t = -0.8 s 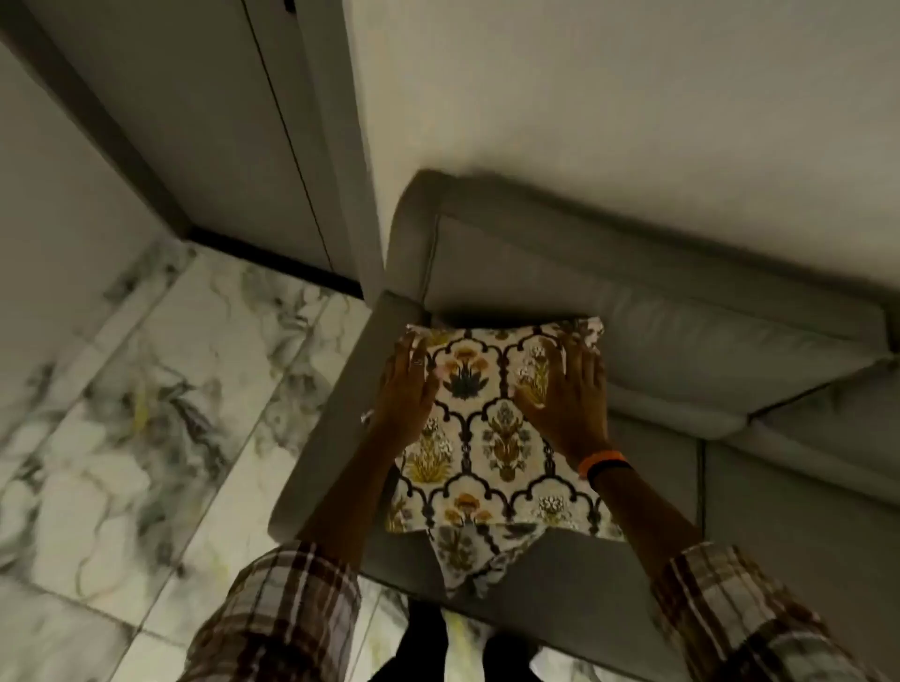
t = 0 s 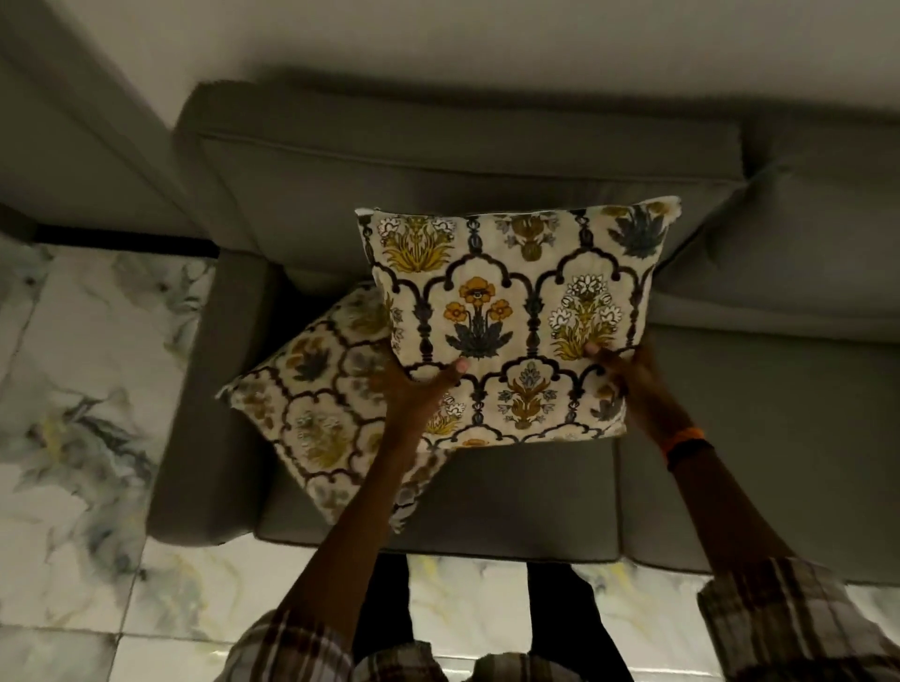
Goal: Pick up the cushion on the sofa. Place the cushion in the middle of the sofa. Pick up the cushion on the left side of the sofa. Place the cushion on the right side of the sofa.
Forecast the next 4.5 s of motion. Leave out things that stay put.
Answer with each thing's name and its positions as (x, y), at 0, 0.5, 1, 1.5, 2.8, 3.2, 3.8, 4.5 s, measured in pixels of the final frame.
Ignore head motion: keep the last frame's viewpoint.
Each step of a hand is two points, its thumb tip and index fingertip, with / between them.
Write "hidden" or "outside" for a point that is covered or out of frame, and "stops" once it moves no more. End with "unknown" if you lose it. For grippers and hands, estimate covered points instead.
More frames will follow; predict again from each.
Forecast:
floral patterned cushion: (515, 326) (634, 330) (642, 327) (617, 332) stops
floral patterned cushion: (318, 412) (318, 412) (318, 412) (370, 404) (775, 348) (868, 359) (869, 383) (869, 383)
left hand: (469, 370)/(409, 336) (637, 351)/(567, 319) (600, 330)/(534, 341) (330, 397)/(269, 402) (876, 382)/(838, 326) outside (888, 396)/(839, 355) (480, 431)/(454, 408)
right hand: (585, 350)/(607, 320) (690, 363)/(712, 324) (629, 402)/(649, 386) (379, 350)/(411, 321) outside outside outside (508, 420)/(526, 398)

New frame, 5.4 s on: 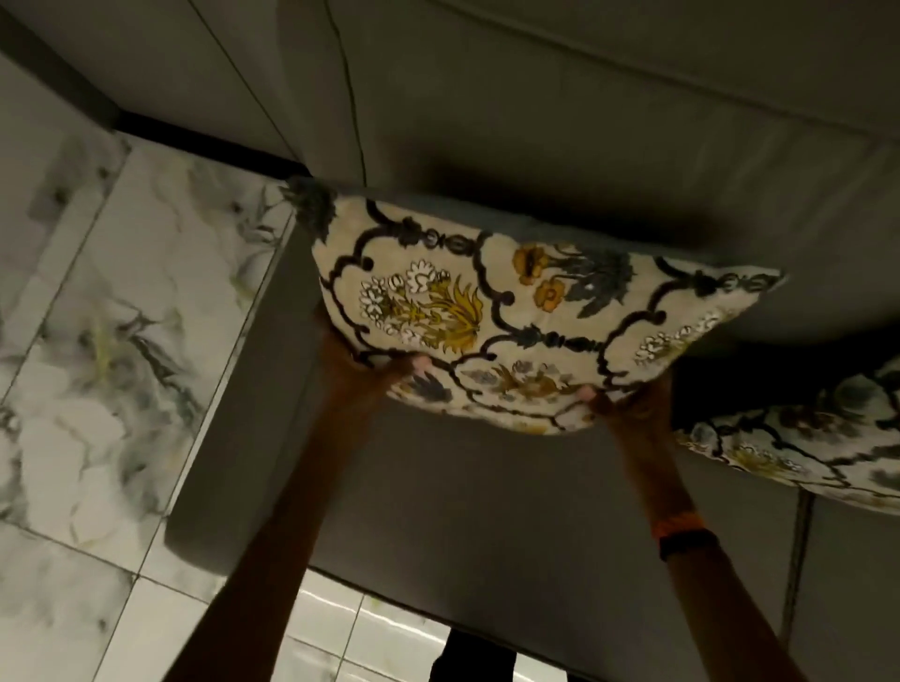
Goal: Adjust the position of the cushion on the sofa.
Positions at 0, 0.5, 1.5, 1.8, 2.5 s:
floral patterned cushion: (823, 439) (823, 439) outside outside (812, 440)
floral patterned cushion: (513, 316) (488, 313) (657, 375) (657, 375) (489, 321)
left hand: (425, 358)/(357, 301) (434, 346)/(381, 302) (899, 482)/(881, 416) (856, 474)/(826, 401) (391, 343)/(327, 272)
right hand: (575, 384)/(604, 347) (535, 380)/(570, 343) outside outside (515, 375)/(561, 325)

